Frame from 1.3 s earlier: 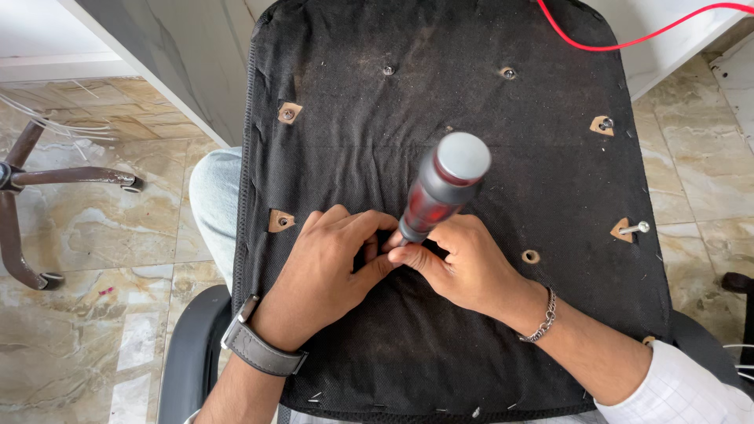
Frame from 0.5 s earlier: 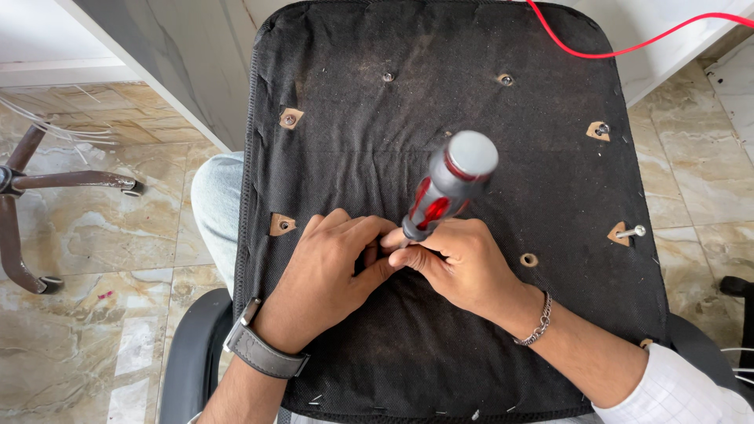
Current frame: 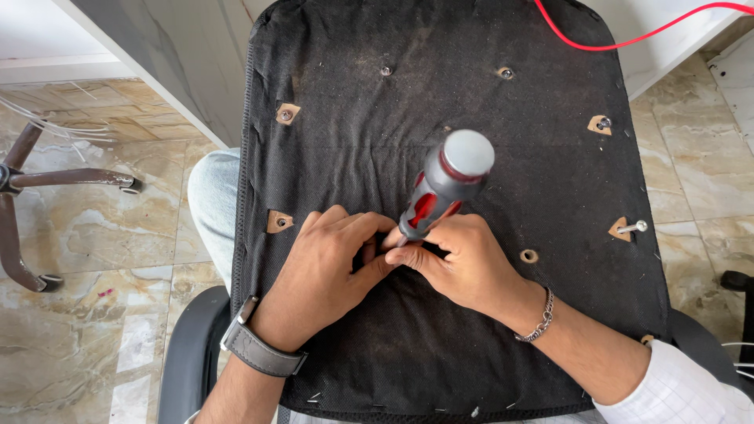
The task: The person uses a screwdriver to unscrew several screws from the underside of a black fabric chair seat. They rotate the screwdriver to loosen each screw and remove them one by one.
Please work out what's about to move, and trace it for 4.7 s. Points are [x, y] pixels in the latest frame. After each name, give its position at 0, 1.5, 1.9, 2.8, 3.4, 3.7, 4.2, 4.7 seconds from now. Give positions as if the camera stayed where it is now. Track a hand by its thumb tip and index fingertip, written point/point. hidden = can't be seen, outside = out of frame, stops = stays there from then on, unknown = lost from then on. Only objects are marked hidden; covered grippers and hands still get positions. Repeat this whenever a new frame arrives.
red and gray screwdriver: [438, 192] [425, 212] [397, 219] [434, 192] [426, 157] [409, 168] [425, 182] [417, 208]
left hand: [399, 263]/[392, 241] [398, 263]/[391, 238] [395, 264]/[379, 252] [400, 263]/[391, 243] [398, 261]/[389, 241] [397, 260]/[390, 241] [396, 261]/[395, 239] [399, 262]/[390, 245]
right hand: [390, 259]/[390, 248] [387, 264]/[390, 252] [386, 264]/[391, 256] [388, 259]/[382, 244] [394, 246]/[385, 233] [389, 251]/[387, 239] [390, 256]/[398, 247] [391, 256]/[390, 248]

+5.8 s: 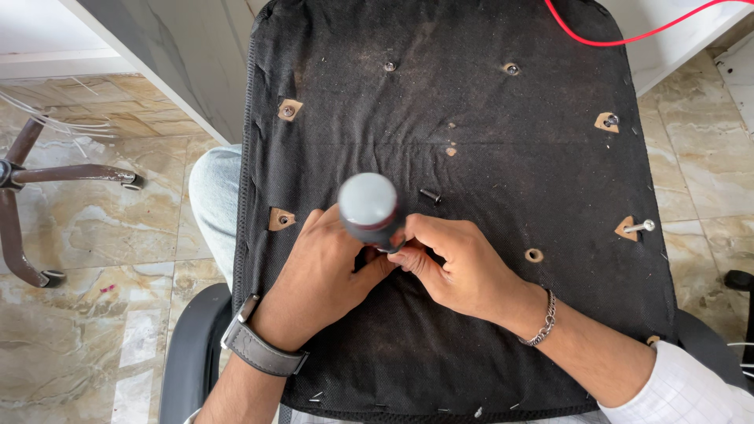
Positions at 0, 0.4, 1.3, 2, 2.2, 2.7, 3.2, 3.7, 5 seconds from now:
red and gray screwdriver: [375, 216] [382, 195] [433, 170] [419, 204] [445, 208] [421, 187] [426, 174] [442, 171] [405, 183]
left hand: [396, 263]/[389, 242] [396, 261]/[376, 257] [402, 260]/[390, 246] [399, 261]/[391, 244] [396, 261]/[391, 244] [397, 259]/[394, 230] [400, 260]/[391, 245] [397, 258]/[392, 240] [398, 260]/[387, 249]
right hand: [388, 259]/[396, 253] [392, 253]/[391, 250] [397, 246]/[393, 242] [392, 257]/[388, 250] [391, 261]/[394, 248] [396, 251]/[387, 244] [395, 250]/[388, 236] [394, 252]/[391, 236] [394, 253]/[406, 251]

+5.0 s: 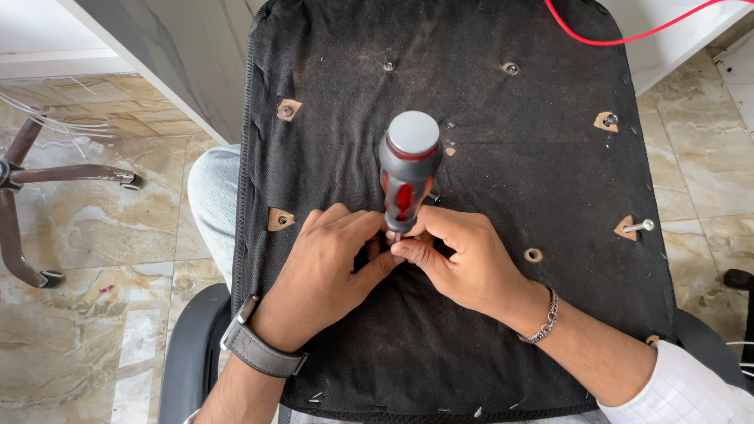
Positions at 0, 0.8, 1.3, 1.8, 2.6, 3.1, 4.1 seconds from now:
red and gray screwdriver: [406, 180] [426, 189] [427, 186] [438, 181] [460, 209] [452, 224] [430, 177]
right hand: [395, 250]/[408, 249] [395, 254]/[399, 243] [398, 251]/[391, 242] [400, 247]/[392, 240] [392, 262]/[398, 249] [393, 265]/[399, 248] [400, 248]/[389, 236]

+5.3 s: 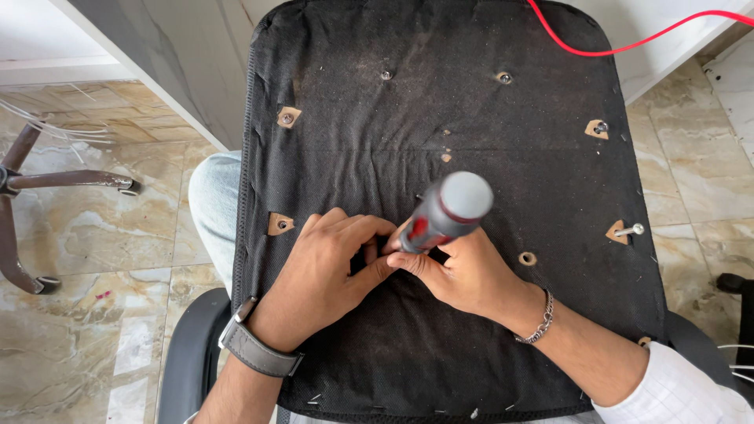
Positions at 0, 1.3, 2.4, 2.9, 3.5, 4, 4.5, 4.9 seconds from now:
red and gray screwdriver: [438, 218] [444, 195] [437, 192] [450, 223] [429, 196] [435, 252] [460, 259] [443, 180]

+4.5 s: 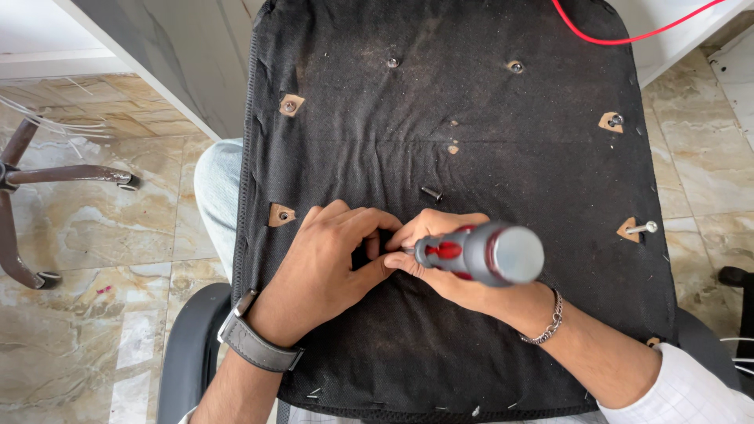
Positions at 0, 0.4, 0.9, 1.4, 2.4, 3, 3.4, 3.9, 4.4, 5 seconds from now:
red and gray screwdriver: [467, 253] [450, 172] [477, 200] [465, 213] [450, 152] [490, 175] [460, 169] [461, 167] [455, 169] [429, 166]
right hand: [391, 265]/[401, 249] [401, 246]/[393, 239] [397, 260]/[401, 250] [397, 262]/[406, 247] [406, 242]/[397, 239] [402, 247]/[402, 245] stops

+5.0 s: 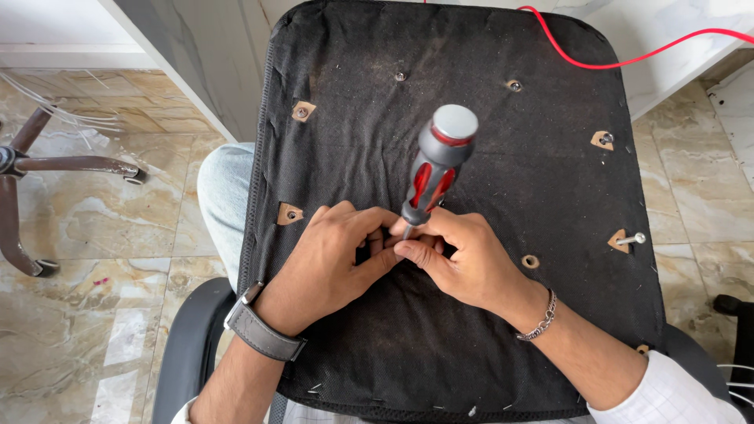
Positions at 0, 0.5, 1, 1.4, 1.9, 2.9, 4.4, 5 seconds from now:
red and gray screwdriver: [434, 172] [466, 175] [483, 155] [503, 170] [484, 201] [583, 279] [676, 290] [711, 375]
black fabric chair seat: [452, 194] [452, 194] [452, 194] [452, 194] [452, 199] [472, 219] [437, 215] [435, 216]
left hand: [404, 256]/[399, 234] [403, 252]/[402, 233] [383, 213]/[395, 230] [283, 185]/[275, 205] [300, 248]/[275, 195] [378, 320]/[380, 313] [236, 306]/[203, 281] [426, 317]/[418, 264]
right hand: [401, 251]/[399, 237] [403, 251]/[406, 242] [417, 228]/[414, 227] [418, 222]/[413, 222] [396, 232]/[387, 233] [474, 304]/[460, 303] [552, 279]/[536, 277] [577, 325]/[558, 315]

